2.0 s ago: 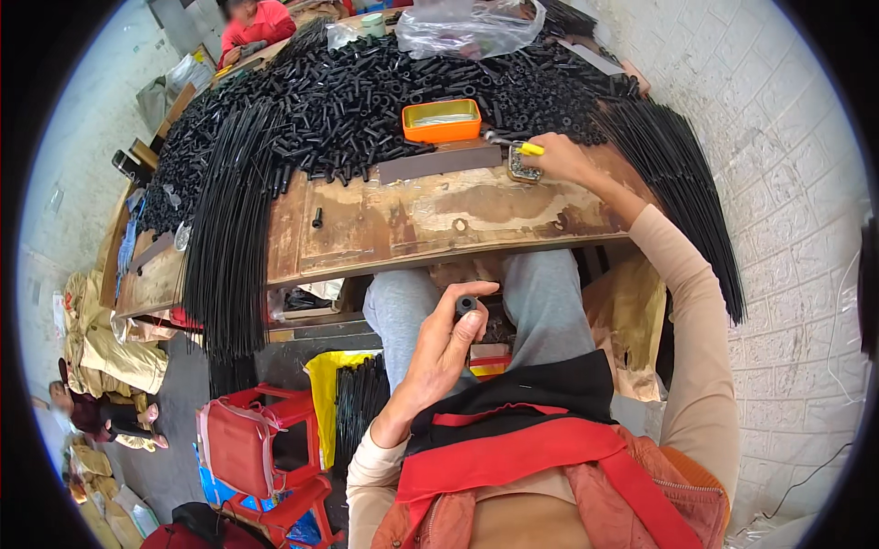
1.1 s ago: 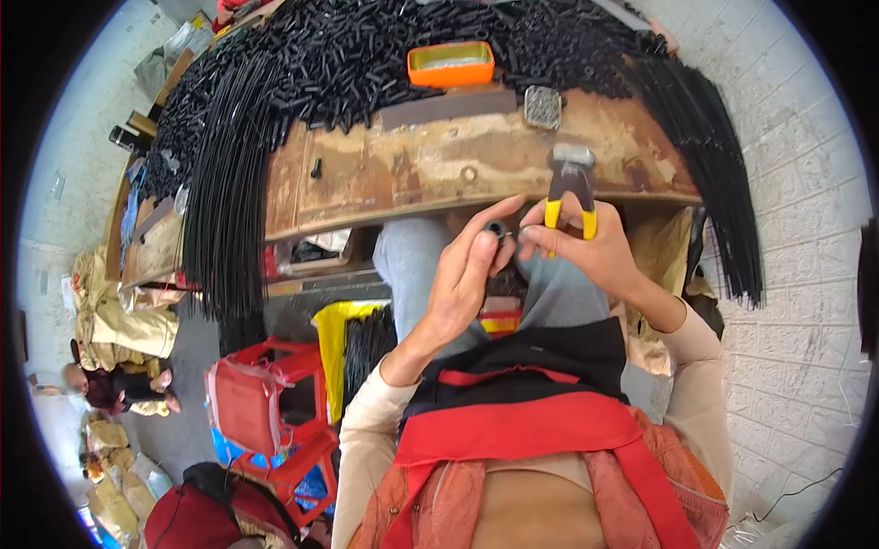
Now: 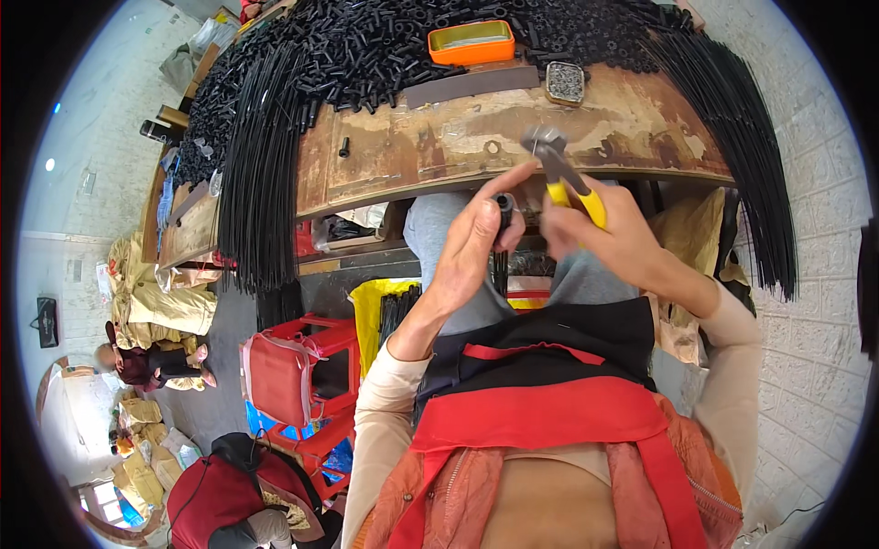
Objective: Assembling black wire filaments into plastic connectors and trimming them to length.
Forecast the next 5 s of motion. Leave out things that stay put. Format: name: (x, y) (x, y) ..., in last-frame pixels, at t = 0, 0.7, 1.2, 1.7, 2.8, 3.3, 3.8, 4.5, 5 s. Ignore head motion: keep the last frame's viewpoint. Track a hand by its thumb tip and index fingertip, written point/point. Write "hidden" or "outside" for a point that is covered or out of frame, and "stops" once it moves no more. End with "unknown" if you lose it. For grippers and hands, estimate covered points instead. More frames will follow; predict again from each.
yellow-handled end-cutting pliers: (566, 184) (586, 251) (597, 254) (627, 138) (647, 138) stops
black rib assembly with plastic connector: (503, 207) (512, 222) (520, 228) (222, 251) (414, 350) hidden hidden hidden hidden
small bundle of black wire ribs: hidden hidden hidden hidden hidden (781, 96) (723, 2) (430, 92) (491, 86)
left hand: (489, 200)/(527, 171) (511, 222)/(529, 234) (514, 227)/(540, 239) (84, 165)/(99, 141) (404, 322)/(399, 320) (413, 310)/(413, 302) (461, 222)/(475, 202) (426, 90)/(462, 101) (493, 86)/(530, 92)
right hand: (552, 213)/(558, 222) (585, 265)/(584, 267) (599, 277)/(604, 274) (626, 152)/(633, 138) (771, 68)/(772, 63) (770, 87)/(773, 93) unknown

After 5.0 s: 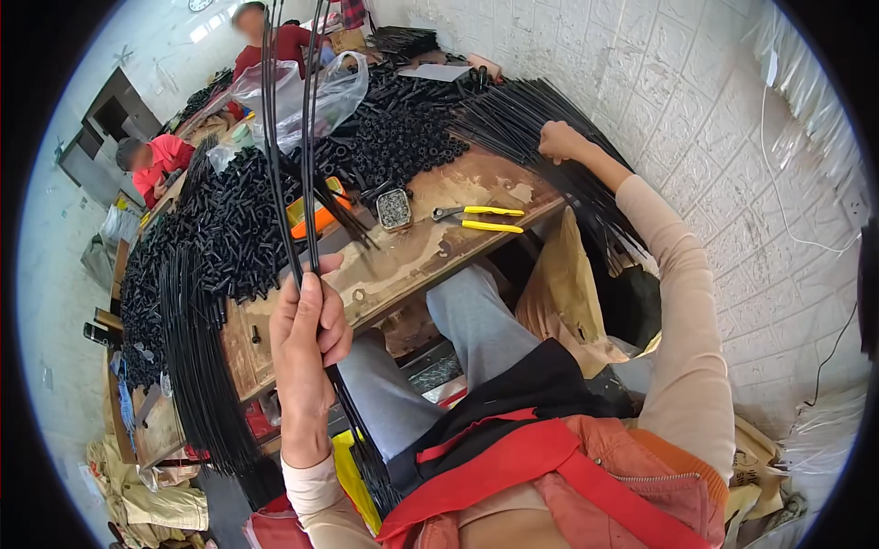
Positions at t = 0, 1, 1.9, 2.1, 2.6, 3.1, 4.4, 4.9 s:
small bundle of black wire ribs: (308, 274) (296, 292) (319, 292) (335, 298) (321, 268) (344, 311) (307, 279) (314, 289)
left hand: (307, 275)/(336, 262) (303, 302)/(324, 287) (302, 291)/(339, 272) (318, 305)/(358, 288) (299, 270)/(338, 250) (281, 263)/(286, 249) (361, 325)/(337, 271) (324, 287)/(316, 263)
right hand: (542, 152)/(548, 153) (526, 124)/(530, 125) (258, 187)/(250, 208) (279, 230)/(267, 244) (285, 241)/(273, 236) (358, 338)/(352, 336) (324, 202)/(323, 201) (318, 236)/(298, 232)

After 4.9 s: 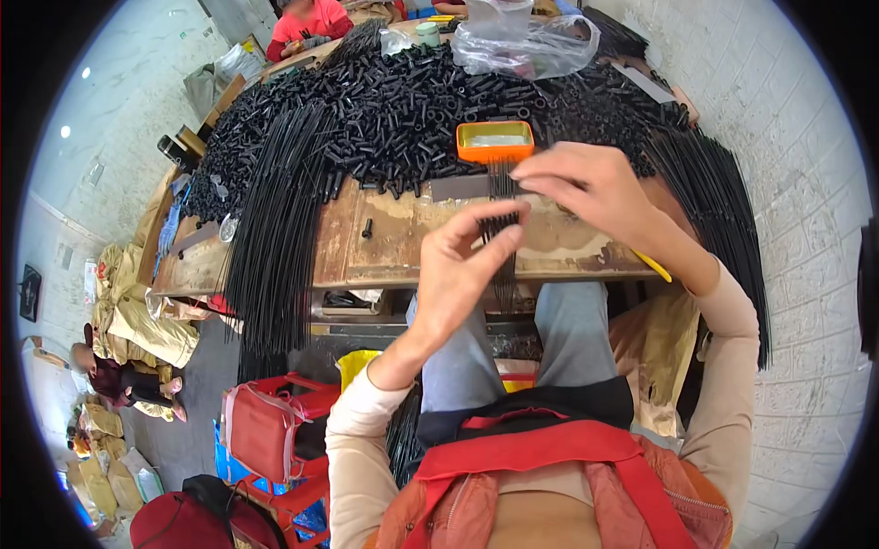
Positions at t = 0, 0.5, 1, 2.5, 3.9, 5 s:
small bundle of black wire ribs: (503, 233) (506, 254) (505, 252) (503, 250) (501, 221) hidden
thin silver wire: (529, 192) (538, 213) (538, 211) (530, 227) (496, 293) hidden
thin silver wire: hidden hidden hidden hidden (503, 138) (503, 162)
left hand: (515, 237)/(520, 209) (510, 224)/(515, 206) (514, 226)/(519, 205) (510, 246)/(520, 217) (517, 291)/(533, 236) unknown
right hand: (535, 183)/(519, 167) (569, 235)/(528, 211) (570, 234)/(543, 202) (580, 243)/(552, 221) (507, 134)/(503, 134) (526, 177)/(512, 162)

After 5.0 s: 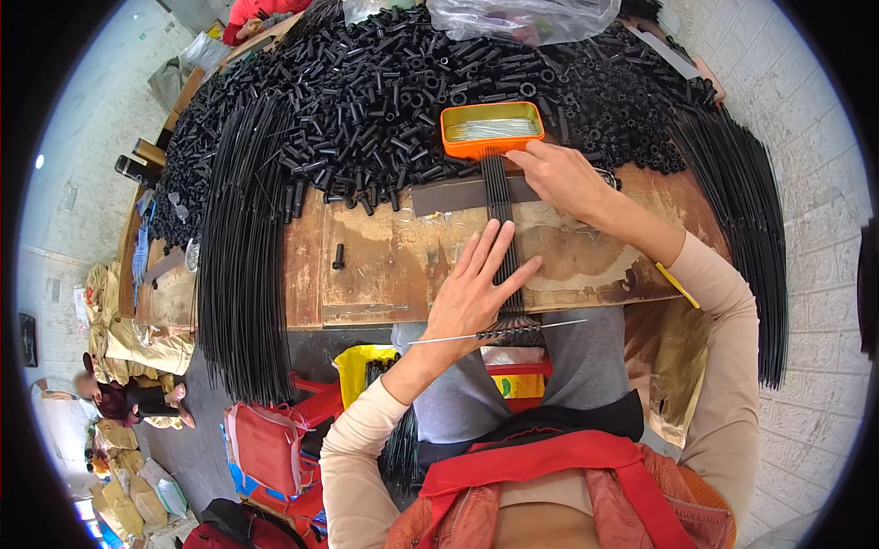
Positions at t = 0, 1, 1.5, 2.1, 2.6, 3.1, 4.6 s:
thin silver wire: hidden hidden hidden (531, 315) (546, 314) (554, 315) hidden
thin silver wire: (503, 155) (494, 154) (514, 154) (502, 153) (497, 154) (485, 127) (496, 172)
right hand: (532, 174)/(515, 154) (518, 159)/(511, 151) (546, 159)/(536, 156) (528, 156)/(520, 149) (524, 155)/(513, 149) (500, 119)/(494, 114) (536, 174)/(514, 162)

